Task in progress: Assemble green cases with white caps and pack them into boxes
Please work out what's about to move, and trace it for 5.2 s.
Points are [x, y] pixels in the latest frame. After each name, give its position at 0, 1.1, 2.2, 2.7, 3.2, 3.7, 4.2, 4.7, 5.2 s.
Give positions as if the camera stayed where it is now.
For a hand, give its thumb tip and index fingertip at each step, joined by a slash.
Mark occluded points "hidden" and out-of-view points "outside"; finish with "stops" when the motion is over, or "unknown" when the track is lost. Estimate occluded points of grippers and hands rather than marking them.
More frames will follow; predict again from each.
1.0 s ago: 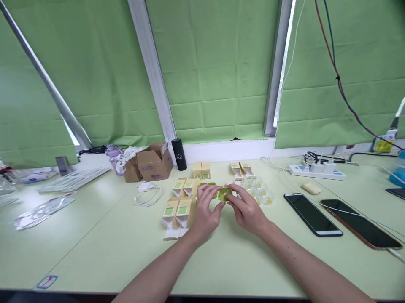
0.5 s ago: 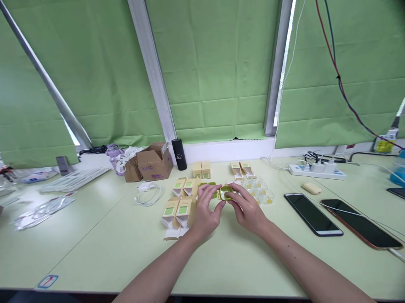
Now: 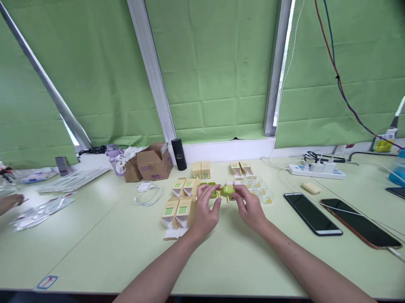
green case with ring: [227, 191] [221, 193] [218, 190] [216, 189] [217, 190] [218, 191] [217, 191] [219, 192] [221, 195]
white cap insert: hidden [240, 196] [239, 194] [237, 185] [235, 188] [236, 190] [232, 190] [230, 191] [229, 194]
left hand: [220, 198]/[221, 187] [222, 200]/[220, 187] [221, 199]/[215, 184] [221, 197]/[214, 183] [221, 199]/[214, 184] [222, 199]/[215, 185] [222, 199]/[215, 185] [224, 201]/[218, 185] [226, 203]/[221, 189]
right hand: [234, 193]/[231, 192] [242, 187]/[239, 185] [248, 194]/[242, 193] [238, 185]/[237, 183] [238, 190]/[236, 185] [235, 194]/[235, 186] [232, 194]/[230, 186] [230, 193]/[228, 189] [228, 194]/[228, 194]

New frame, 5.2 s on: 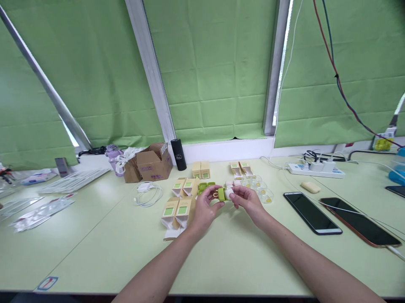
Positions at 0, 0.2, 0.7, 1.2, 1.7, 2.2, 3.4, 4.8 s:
right hand: [229, 194]/[229, 193] [229, 194]/[229, 195] [230, 194]/[229, 195] [230, 195]/[229, 196] [233, 192]/[230, 196] [231, 194]/[230, 198] [228, 194]/[227, 195] [229, 201]/[221, 191]

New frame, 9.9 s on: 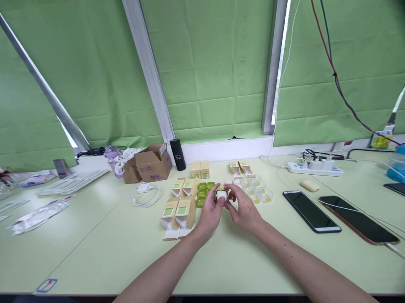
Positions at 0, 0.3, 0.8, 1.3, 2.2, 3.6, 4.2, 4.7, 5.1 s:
green case with ring: [221, 194] [221, 193] [223, 194] [224, 195] [222, 190] [220, 193] [213, 187] [209, 185] [208, 185]
white cap insert: [221, 195] [222, 194] [225, 188] [227, 190] hidden [226, 193] [218, 185] [214, 184] [214, 184]
clear plastic cover with yellow sticker: hidden hidden hidden hidden hidden hidden [246, 202] [230, 207] [228, 201]
left hand: [224, 195]/[220, 184] [225, 195]/[220, 183] [220, 195]/[216, 184] [220, 200]/[226, 189] [223, 194]/[222, 185] [226, 200]/[221, 186] [220, 191]/[215, 181] [216, 190]/[211, 179] [216, 190]/[209, 179]
right hand: [227, 201]/[224, 187] [227, 201]/[225, 188] [229, 193]/[230, 184] [230, 190]/[230, 186] [227, 197]/[227, 186] [236, 190]/[234, 188] [250, 204]/[247, 205] [235, 215]/[226, 196] [228, 209]/[226, 197]

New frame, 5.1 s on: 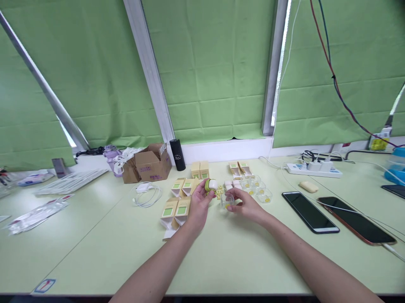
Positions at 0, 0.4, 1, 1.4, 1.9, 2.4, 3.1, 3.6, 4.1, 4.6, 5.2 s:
green case with ring: [208, 185] [207, 185] [208, 186] [209, 187] [211, 188] [214, 190] [218, 192] [221, 194] [222, 195] stops
white cap insert: [213, 184] [213, 185] [213, 185] [215, 186] [217, 188] [220, 190] [224, 194] [226, 196] [227, 196] [228, 197] hidden
clear plastic cover with yellow sticker: [228, 201] [233, 189] [233, 188] [230, 190] [227, 193] [228, 193] [229, 195] stops
left hand: [215, 191]/[209, 179] [215, 190]/[208, 179] [216, 192]/[209, 180] [218, 193]/[209, 180] [219, 195]/[212, 181] [219, 197]/[215, 182] [219, 200]/[220, 185] [220, 202]/[222, 186] [220, 203]/[223, 187] [219, 204]/[224, 188] [223, 201]/[219, 184]
right hand: [227, 209]/[225, 197] [240, 185]/[228, 184] [237, 186]/[236, 183] [234, 191]/[232, 183] [228, 200]/[230, 185] [232, 190]/[230, 186] [233, 191]/[230, 187] [231, 195]/[227, 191] stops

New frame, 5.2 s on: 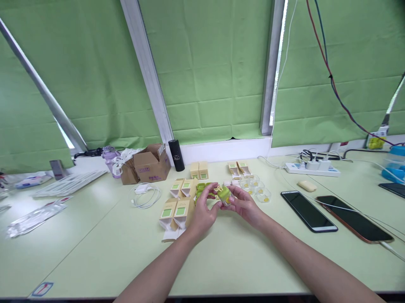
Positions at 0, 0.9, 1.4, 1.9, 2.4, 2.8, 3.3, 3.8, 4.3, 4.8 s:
green case with ring: [223, 194] [224, 190] [224, 188] [227, 187] [228, 188] [224, 191] [222, 194] [220, 195] [226, 203] [226, 207]
clear plastic cover with yellow sticker: [228, 198] [225, 195] [225, 193] [229, 192] [230, 193] [227, 194] [227, 195] [224, 198] [226, 210] [227, 214]
left hand: [222, 201]/[218, 184] [223, 200]/[219, 186] [223, 199]/[217, 185] [222, 199]/[219, 188] [215, 194]/[215, 192] [221, 196]/[217, 185] [224, 200]/[220, 184] [222, 201]/[220, 189] [227, 211]/[227, 199] [228, 214]/[229, 204]
right hand: [229, 198]/[225, 190] [227, 195]/[226, 185] [232, 190]/[227, 182] [235, 190]/[230, 184] [232, 191]/[232, 181] [225, 197]/[232, 181] [224, 201]/[230, 182] [232, 198]/[230, 185] [244, 181]/[238, 179] [231, 177]/[236, 182]

